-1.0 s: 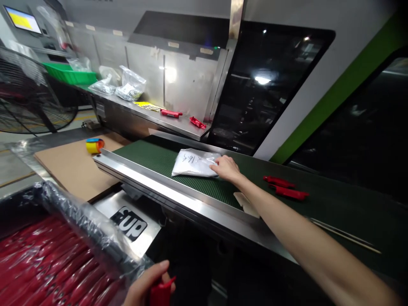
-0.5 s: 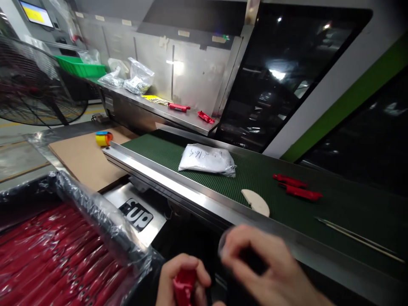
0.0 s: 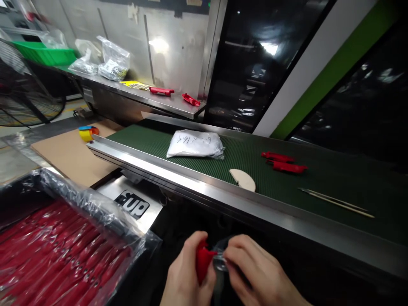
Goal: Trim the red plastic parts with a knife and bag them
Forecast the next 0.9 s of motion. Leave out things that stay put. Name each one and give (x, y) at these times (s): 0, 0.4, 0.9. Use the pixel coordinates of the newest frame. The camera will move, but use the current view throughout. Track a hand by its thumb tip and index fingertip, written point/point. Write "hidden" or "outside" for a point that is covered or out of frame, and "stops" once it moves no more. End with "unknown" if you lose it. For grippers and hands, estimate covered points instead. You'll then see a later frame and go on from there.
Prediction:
red plastic part: (203, 260) (238, 266) (248, 265)
small clear plastic bag: (220, 259) (222, 267) (225, 277)
left hand: (206, 260)/(208, 239) (211, 264)/(219, 235) (215, 237)/(215, 242)
right hand: (234, 266)/(223, 260) (262, 279)/(255, 275) outside

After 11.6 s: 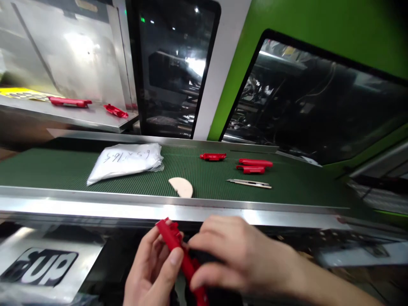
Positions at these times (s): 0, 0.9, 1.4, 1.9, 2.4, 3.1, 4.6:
red plastic part: (184, 259) outside outside outside outside outside outside
slim trimming knife: (250, 183) (215, 237) (177, 294) (178, 300) outside outside (173, 303)
left hand: (179, 241)/(165, 224) (166, 275)/(175, 276) (168, 303)/outside outside (164, 299)/outside (151, 270)/(156, 280) outside

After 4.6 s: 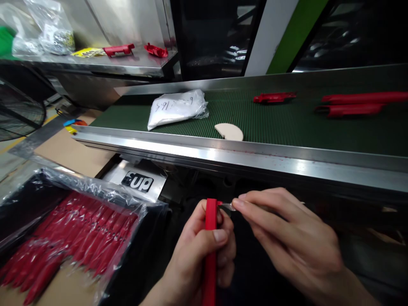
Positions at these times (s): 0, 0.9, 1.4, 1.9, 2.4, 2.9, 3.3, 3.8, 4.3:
red plastic part: (210, 253) (209, 256) (211, 257) (211, 262) (225, 259) (216, 233) (224, 99) (232, 112) (232, 112)
red plastic part: (274, 98) (274, 98) (274, 98) (274, 98) (274, 98) (274, 98) (274, 98) (268, 86) (232, 208)
slim trimming knife: (235, 207) (259, 206) (261, 207) (288, 186) (269, 220) outside (347, 92) (321, 85) (317, 215)
left hand: (228, 228)/(222, 226) (218, 234)/(228, 236) (216, 230)/(225, 234) (213, 225)/(218, 232) (239, 239)/(233, 236) (224, 213)/(223, 214) (237, 93)/(238, 77) (247, 82)/(243, 82) (245, 177)/(252, 178)
right hand: (259, 218)/(236, 207) (258, 222)/(236, 213) (260, 221)/(240, 214) (280, 204)/(275, 190) (234, 216)/(236, 229) (361, 139)/(365, 135) (316, 95)/(307, 97) (294, 86)/(285, 89) (281, 196)/(266, 170)

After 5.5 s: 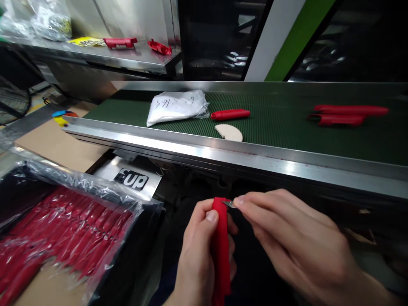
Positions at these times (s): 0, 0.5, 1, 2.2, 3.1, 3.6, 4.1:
red plastic part: (221, 251) (213, 239) (206, 220) (229, 259) (224, 270) (217, 280) (230, 294)
slim trimming knife: (237, 204) (240, 239) (238, 261) (271, 182) (279, 208) (284, 220) (279, 206)
left hand: (214, 208)/(228, 216) (208, 195)/(219, 199) (200, 183)/(210, 184) (249, 249)/(233, 242) (234, 250)/(247, 252) (212, 235)/(239, 262) (224, 256)/(247, 287)
right hand: (258, 221)/(239, 208) (255, 252)/(229, 238) (258, 270)/(232, 258) (279, 207)/(263, 190) (284, 220)/(265, 205) (272, 237)/(249, 229) (284, 219)/(269, 212)

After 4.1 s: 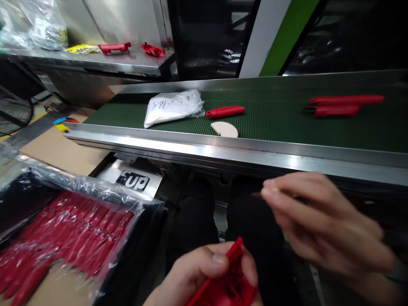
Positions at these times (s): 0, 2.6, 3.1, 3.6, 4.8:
red plastic part: (224, 282) hidden hidden (135, 205) (191, 189)
slim trimming knife: (265, 195) hidden hidden (261, 139) (261, 139)
small clear plastic bag: hidden hidden hidden (161, 122) (190, 212)
right hand: (275, 209)/(259, 202) (214, 113)/(211, 117) (177, 114)/(183, 112) (148, 131)/(159, 142) (220, 199)/(211, 187)

